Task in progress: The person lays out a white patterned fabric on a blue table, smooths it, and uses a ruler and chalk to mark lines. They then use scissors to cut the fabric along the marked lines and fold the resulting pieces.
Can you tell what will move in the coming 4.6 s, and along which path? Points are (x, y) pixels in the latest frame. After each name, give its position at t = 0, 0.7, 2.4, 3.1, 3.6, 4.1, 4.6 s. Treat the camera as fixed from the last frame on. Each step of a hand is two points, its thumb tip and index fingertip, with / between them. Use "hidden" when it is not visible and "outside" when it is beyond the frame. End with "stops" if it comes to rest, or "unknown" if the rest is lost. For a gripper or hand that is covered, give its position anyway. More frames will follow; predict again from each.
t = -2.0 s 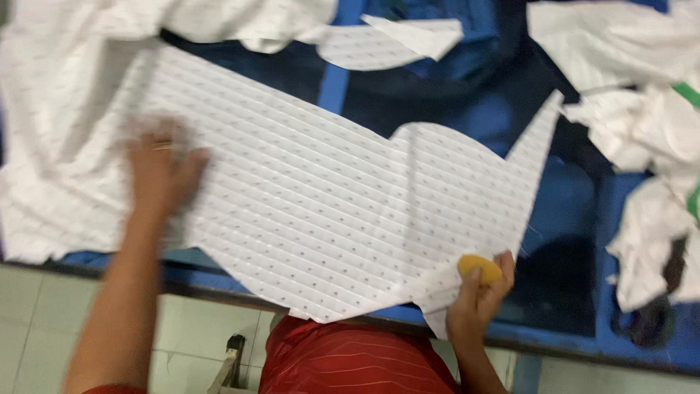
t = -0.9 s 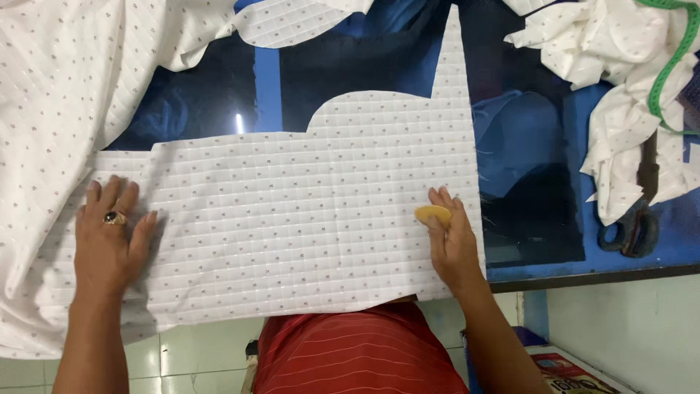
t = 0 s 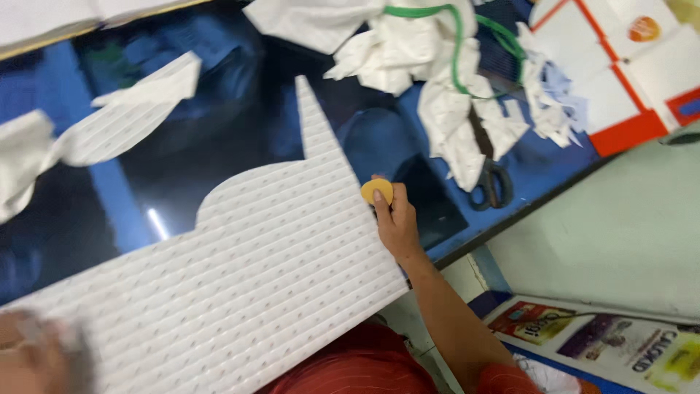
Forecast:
white patterned fabric: (164, 317) (134, 343) stops
long clear ruler: hidden hidden hidden hidden (243, 264) (188, 269) (159, 275)
right hand: (378, 199)/(380, 199) (518, 112)/(515, 112) unknown

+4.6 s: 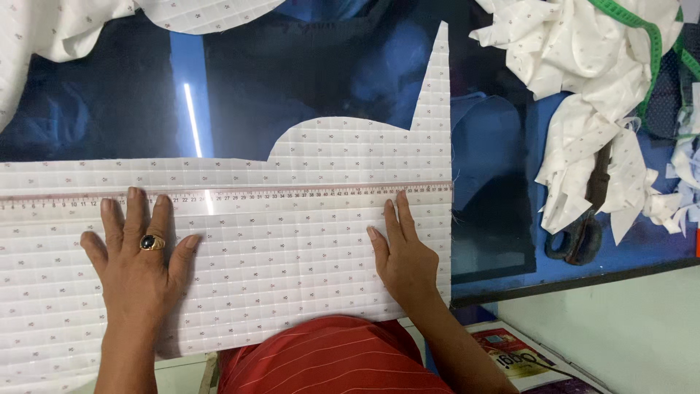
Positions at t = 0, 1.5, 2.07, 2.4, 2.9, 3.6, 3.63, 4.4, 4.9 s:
yellow tailor's chalk: hidden hidden hidden hidden hidden (444, 218) (447, 205) outside (66, 191)
long clear ruler: (208, 201) (240, 195) (246, 193) (234, 196) (233, 195) (227, 195) (225, 196) (205, 206) (200, 205)
left hand: (195, 247)/(163, 204) (57, 233)/(12, 212) (28, 205)/outside (68, 213)/(2, 204) (108, 212)/(34, 200) (104, 215)/(23, 206) (103, 216)/(21, 207) (108, 220)/(36, 202) (106, 216)/(36, 203)
right hand: (370, 237)/(387, 209) (374, 232)/(392, 201) (377, 236)/(397, 203) (375, 237)/(393, 205) (376, 237)/(395, 205) (446, 173)/(434, 185) (452, 161)/(436, 175) outside (80, 198)/(57, 192)

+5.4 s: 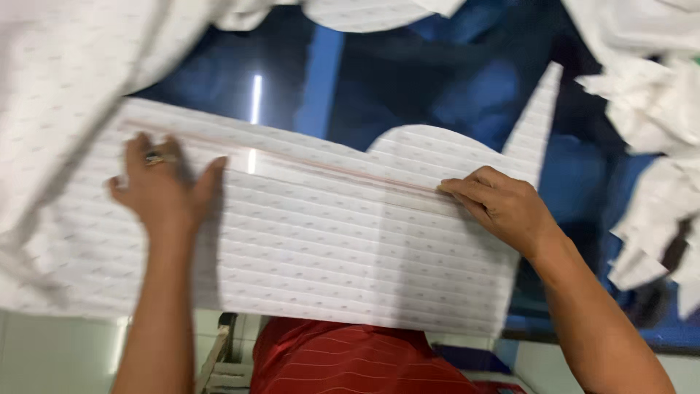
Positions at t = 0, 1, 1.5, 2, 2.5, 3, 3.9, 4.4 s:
yellow tailor's chalk: (442, 189) (545, 238) (551, 235) (540, 232) stops
long clear ruler: (323, 177) (335, 185) (347, 180) (345, 178) (340, 173) stops
left hand: (223, 171)/(172, 150) (145, 144)/(126, 134) (128, 138)/(117, 130) (132, 139)/(122, 128) (123, 138)/(118, 127) (126, 130)/(122, 118) (125, 137)/(119, 124) (126, 141)/(117, 129)
right hand: (457, 200)/(442, 190) (555, 243)/(554, 243) (562, 241)/(556, 248) (549, 237)/(550, 237) (550, 238)/(547, 241) (553, 242)/(550, 235) (551, 239)/(547, 231) (553, 242)/(549, 239)

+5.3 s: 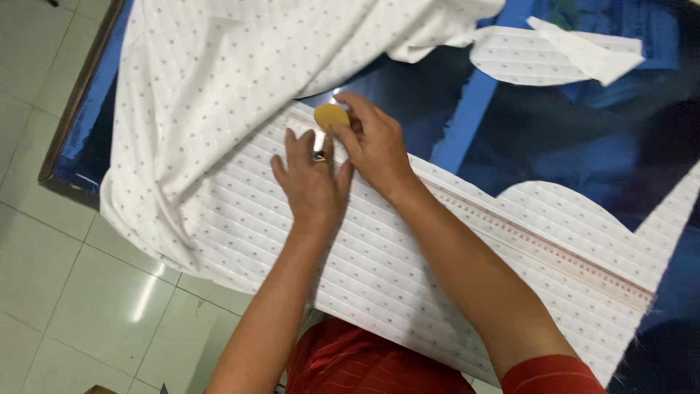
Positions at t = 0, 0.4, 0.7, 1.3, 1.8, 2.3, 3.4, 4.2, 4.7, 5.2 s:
yellow tailor's chalk: (331, 117) (283, 98) (388, 157) outside outside outside outside outside stops
long clear ruler: (454, 206) (429, 199) (436, 202) (418, 196) (438, 202) (515, 232) outside outside stops
left hand: (351, 171)/(330, 144) (349, 164)/(329, 147) (354, 165)/(327, 145) (339, 158)/(316, 137) (429, 214)/(427, 189) (445, 215)/(443, 191) (270, 198)/(218, 178) (335, 225)/(308, 215) (619, 371)/(590, 323) outside/(590, 334)
right hand: (334, 129)/(335, 100) (290, 107)/(282, 85) (400, 168)/(390, 157) (670, 303)/(658, 287) outside (637, 264)/(631, 257) outside outside unknown

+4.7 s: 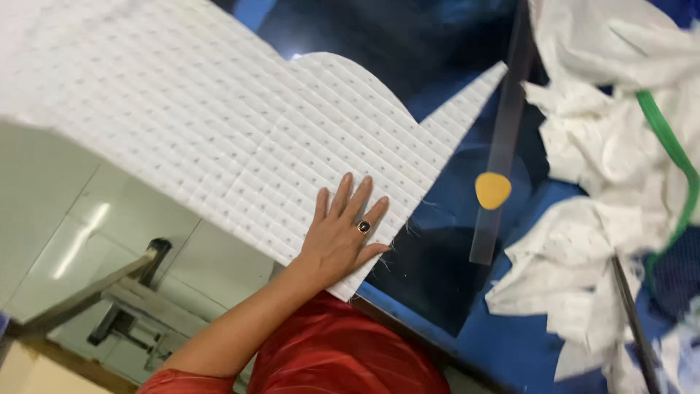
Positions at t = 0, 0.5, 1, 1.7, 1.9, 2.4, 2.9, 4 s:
large tailor's scissors: (550, 309) (549, 302) (529, 315) (509, 300) (511, 302) (479, 278) (436, 252) (346, 185)
left hand: (389, 252)/(379, 211) (393, 278)/(375, 219) (404, 267)/(399, 261) (402, 267)/(403, 266) (404, 267)/(401, 265) (408, 270)/(405, 264) (403, 275)/(399, 268) (292, 177)/(267, 133)

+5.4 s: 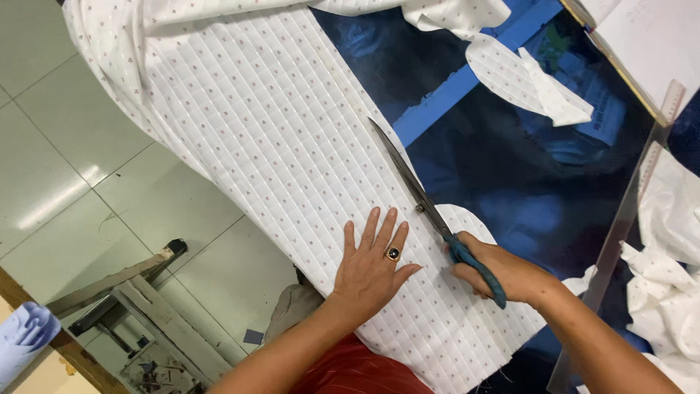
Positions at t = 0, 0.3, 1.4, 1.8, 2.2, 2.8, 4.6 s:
white patterned fabric: (290, 153) (290, 153) (290, 153) (290, 153) (290, 153) (274, 168) (273, 145)
large tailor's scissors: (443, 230) (429, 209) (397, 155) (375, 147) (372, 148) outside hidden
curved pointed fabric offcut: (470, 224) (470, 224) (470, 224) (470, 224) (470, 224) (474, 260) hidden
left hand: (420, 273)/(406, 229) (420, 271)/(406, 230) (420, 271)/(405, 230) (419, 271)/(405, 228) (418, 271)/(404, 229) (421, 223)/(424, 216) (288, 62)/(318, 62)
right hand: (450, 274)/(454, 270) (433, 255)/(435, 250) (404, 204)/(413, 205) (379, 192)/(386, 202) (366, 186)/(377, 207) outside unknown

